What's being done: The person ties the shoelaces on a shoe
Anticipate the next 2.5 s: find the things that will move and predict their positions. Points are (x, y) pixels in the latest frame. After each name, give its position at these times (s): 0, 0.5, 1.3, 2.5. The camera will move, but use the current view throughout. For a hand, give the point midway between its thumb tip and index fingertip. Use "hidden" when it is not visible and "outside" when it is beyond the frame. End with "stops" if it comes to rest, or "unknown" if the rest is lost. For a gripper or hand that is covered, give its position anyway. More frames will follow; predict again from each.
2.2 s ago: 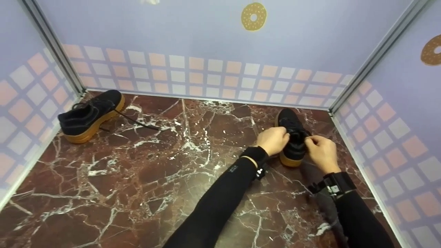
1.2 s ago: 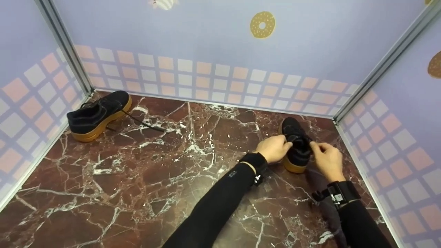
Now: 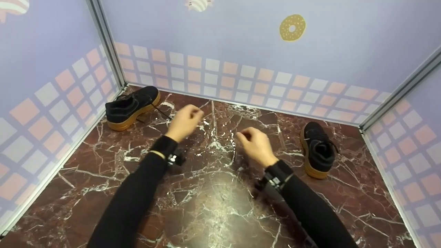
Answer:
black shoe with tan sole: (132, 108) (132, 108) (132, 107) (164, 116)
left hand: (201, 109) (154, 101) (110, 104) (149, 112)
right hand: (236, 131) (200, 130) (184, 133) (172, 119)

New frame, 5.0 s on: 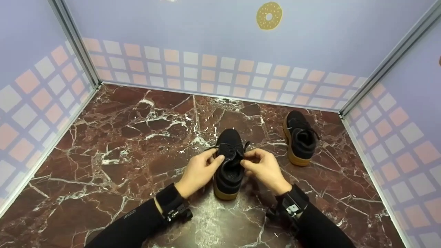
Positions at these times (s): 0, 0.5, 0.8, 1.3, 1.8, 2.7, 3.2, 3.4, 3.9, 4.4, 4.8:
left hand: (218, 150) (218, 138) (214, 134) (205, 125) (229, 113) (245, 118) (244, 117) (243, 117) (241, 117) (238, 115) (238, 112)
right hand: (240, 157) (238, 144) (246, 139) (262, 127) (259, 110) (241, 84) (239, 83) (240, 84) (245, 96) (246, 118) (248, 119)

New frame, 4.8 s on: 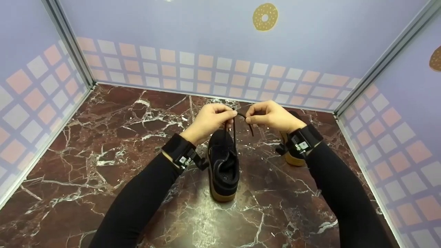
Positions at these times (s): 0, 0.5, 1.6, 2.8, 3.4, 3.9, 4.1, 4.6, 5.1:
left hand: (235, 112) (234, 112) (233, 116) (232, 115) (226, 114) (210, 124) (198, 131) (185, 144) (190, 151)
right hand: (245, 119) (242, 125) (232, 128) (230, 144) (237, 140) (266, 134) (276, 139) (284, 150) (270, 152)

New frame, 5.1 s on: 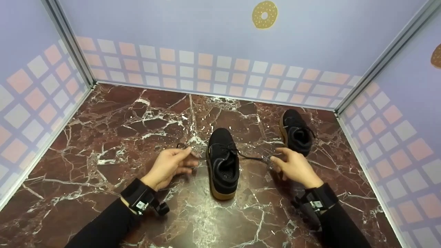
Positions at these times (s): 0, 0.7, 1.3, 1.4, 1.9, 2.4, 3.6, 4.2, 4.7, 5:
left hand: (190, 150) (210, 160) (203, 137) (203, 137) (201, 136) (204, 141) (180, 119) (196, 132) (205, 133) (206, 142)
right hand: (270, 151) (234, 148) (249, 138) (249, 137) (252, 138) (255, 137) (271, 127) (267, 128) stops

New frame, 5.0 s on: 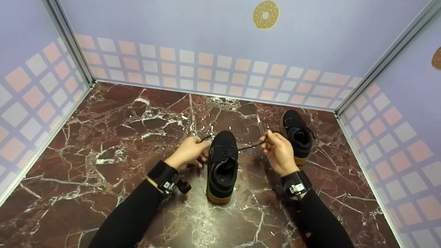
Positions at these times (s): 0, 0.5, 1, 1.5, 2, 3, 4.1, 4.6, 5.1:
left hand: (206, 142) (198, 152) (205, 147) (207, 147) (206, 148) (206, 143) (208, 139) (212, 136) (216, 136)
right hand: (265, 131) (263, 132) (249, 118) (215, 118) (201, 124) (223, 126) (224, 128) (226, 130) (219, 139)

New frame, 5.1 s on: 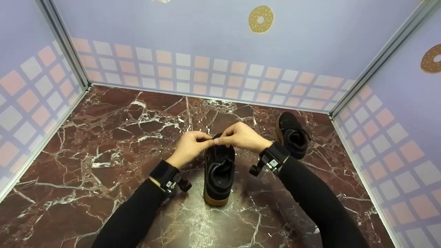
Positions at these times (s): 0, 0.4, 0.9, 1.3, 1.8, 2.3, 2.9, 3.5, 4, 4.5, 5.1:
left hand: (213, 138) (212, 139) (212, 139) (201, 135) (192, 142) (190, 153) (201, 163) (218, 159) (235, 167) (216, 142) (216, 139)

